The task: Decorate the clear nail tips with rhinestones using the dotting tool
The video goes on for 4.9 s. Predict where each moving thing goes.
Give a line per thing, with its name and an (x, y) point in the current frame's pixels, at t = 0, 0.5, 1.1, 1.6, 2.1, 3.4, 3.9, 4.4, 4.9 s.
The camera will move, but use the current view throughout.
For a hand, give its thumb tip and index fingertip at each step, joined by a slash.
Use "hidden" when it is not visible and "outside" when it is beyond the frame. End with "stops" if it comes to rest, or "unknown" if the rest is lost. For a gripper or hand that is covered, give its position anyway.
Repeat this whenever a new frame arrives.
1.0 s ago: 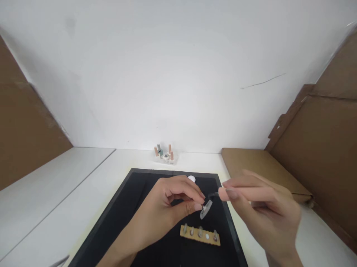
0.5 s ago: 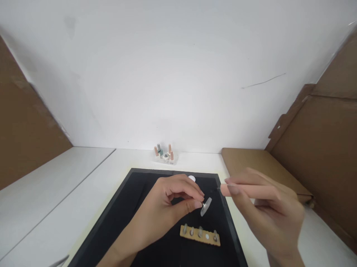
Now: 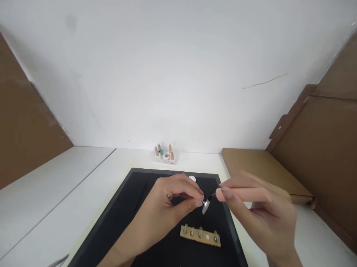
pink-handled nail brush: (241, 195) (233, 199) (252, 199) (238, 206) (244, 216) (258, 222) (247, 219) (244, 213) (249, 218)
clear nail tip on metal stand: (205, 206) (206, 204) (199, 184) (201, 185) (202, 188) (196, 185) (197, 185) (200, 187) (201, 188)
left hand: (212, 200)/(220, 206) (211, 198)/(222, 207) (213, 188)/(214, 191) (211, 183)/(212, 189) (212, 183)/(208, 192) (204, 179)/(201, 190) (207, 182)/(204, 192) (211, 183)/(209, 190) (212, 184)/(209, 194)
right hand: (237, 189)/(240, 203) (229, 192)/(234, 210) (241, 195)/(232, 193) (234, 198)/(224, 198) (244, 201)/(230, 212) (245, 211)/(239, 218) (237, 206)/(229, 216) (238, 210)/(225, 199) (238, 205)/(229, 207)

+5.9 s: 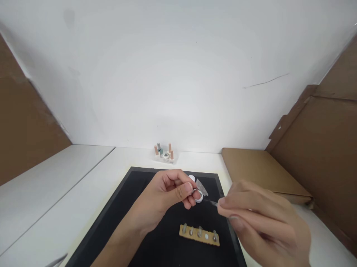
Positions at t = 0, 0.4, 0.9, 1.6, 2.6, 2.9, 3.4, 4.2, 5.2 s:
pink-handled nail brush: (252, 220) (234, 188) (245, 179) (249, 169) (247, 168) (250, 169) (247, 168) (245, 174) (251, 201)
clear nail tip on metal stand: (201, 188) (198, 179) (196, 179) (195, 205) (192, 208) stops
small white gel jar: (199, 197) (199, 197) (199, 197) (199, 197) (199, 197) (199, 197) (213, 212) hidden (201, 182)
left hand: (211, 184)/(209, 193) (215, 179)/(213, 181) (213, 181)/(212, 178) (210, 208)/(206, 207) (203, 195)/(204, 190) (210, 195)/(211, 188) (211, 191)/(212, 184) (214, 190)/(217, 155) (212, 203)/(222, 169)
right hand: (243, 206)/(232, 218) (233, 185)/(229, 198) (244, 176)/(248, 195) (255, 168)/(262, 186) (253, 168)/(262, 185) (256, 168)/(258, 183) (253, 167)/(257, 183) (247, 170)/(248, 186) (245, 195)/(238, 200)

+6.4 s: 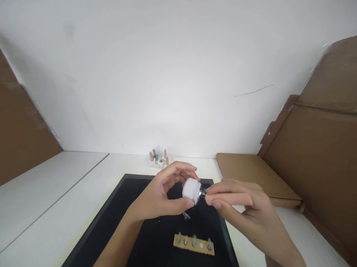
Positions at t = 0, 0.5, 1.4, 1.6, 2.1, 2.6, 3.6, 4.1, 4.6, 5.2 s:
pink-handled nail brush: (227, 199) (226, 199) (224, 196) (223, 196) (225, 191) (227, 189) (222, 185) (231, 183) (232, 183) (234, 183)
small white gel jar: (192, 191) (192, 190) (192, 189) (192, 189) (192, 188) (191, 188) (190, 188) (181, 202) (175, 203) (174, 205)
left hand: (206, 204)/(210, 172) (206, 204)/(209, 171) (205, 202)/(206, 170) (205, 202)/(206, 169) (205, 200)/(207, 169) (203, 197)/(207, 169) (204, 196)/(209, 172) (194, 207)/(202, 189) (188, 204)/(187, 191) (185, 209)/(190, 200)
right hand: (225, 197)/(222, 208) (225, 196)/(221, 202) (223, 194)/(218, 202) (220, 194)/(218, 206) (225, 188)/(223, 203) (228, 187)/(224, 203) (224, 170)/(232, 197) (234, 175)/(241, 199) (234, 176)/(242, 199) (236, 175)/(246, 199)

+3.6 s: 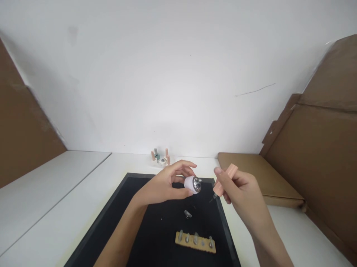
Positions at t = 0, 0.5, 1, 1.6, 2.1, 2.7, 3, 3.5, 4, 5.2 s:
pink-handled nail brush: (224, 182) (232, 180) (234, 180) (236, 180) (235, 179) (235, 179) (237, 179) (244, 183) (250, 199) (236, 202)
clear nail tip on metal stand: (188, 214) (188, 214) (188, 214) (188, 214) (188, 214) (188, 216) (186, 212) (179, 167) (198, 187) (200, 188)
small white gel jar: (192, 185) (184, 199) (177, 200) stops
left hand: (206, 193)/(211, 169) (197, 204)/(204, 187) (190, 202)/(189, 189) (187, 207)/(192, 198) (198, 218)/(200, 216) (201, 217)/(203, 220) (202, 213)/(202, 219) (197, 167)/(196, 168) (213, 192)/(208, 188) (212, 193)/(213, 193)
right hand: (226, 167)/(234, 194) (235, 173)/(243, 196) (236, 173)/(244, 196) (238, 172)/(247, 196) (238, 172)/(246, 195) (238, 172)/(246, 194) (240, 173)/(248, 196) (245, 176)/(255, 200) (248, 193)/(247, 211) (233, 199)/(225, 198)

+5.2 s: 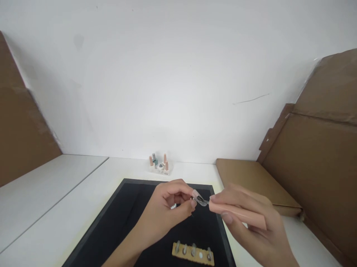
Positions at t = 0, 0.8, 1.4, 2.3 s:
right hand: (231, 209)/(224, 209) (235, 207)/(228, 216) (231, 210)/(223, 215) (234, 209)/(224, 210)

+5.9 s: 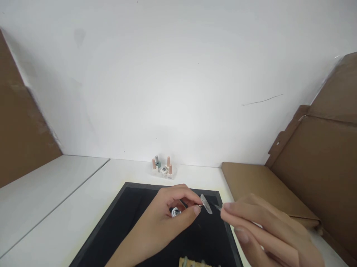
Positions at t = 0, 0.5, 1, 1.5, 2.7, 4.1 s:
pink-handled nail brush: (254, 234) (248, 233) (243, 237) (241, 241) (257, 250) (254, 244)
clear nail tip on metal stand: (205, 204) (208, 207) (202, 204) (198, 200) (203, 207) (210, 229)
left hand: (212, 207)/(216, 211) (216, 210)/(220, 212) (209, 201)/(215, 205) (207, 196)/(211, 201) (210, 201)/(214, 209) (218, 222)/(225, 236)
right hand: (248, 222)/(234, 219) (245, 222)/(231, 221) (240, 226)/(228, 219) (238, 236)/(228, 225) (254, 231)/(241, 234) (250, 231)/(243, 233)

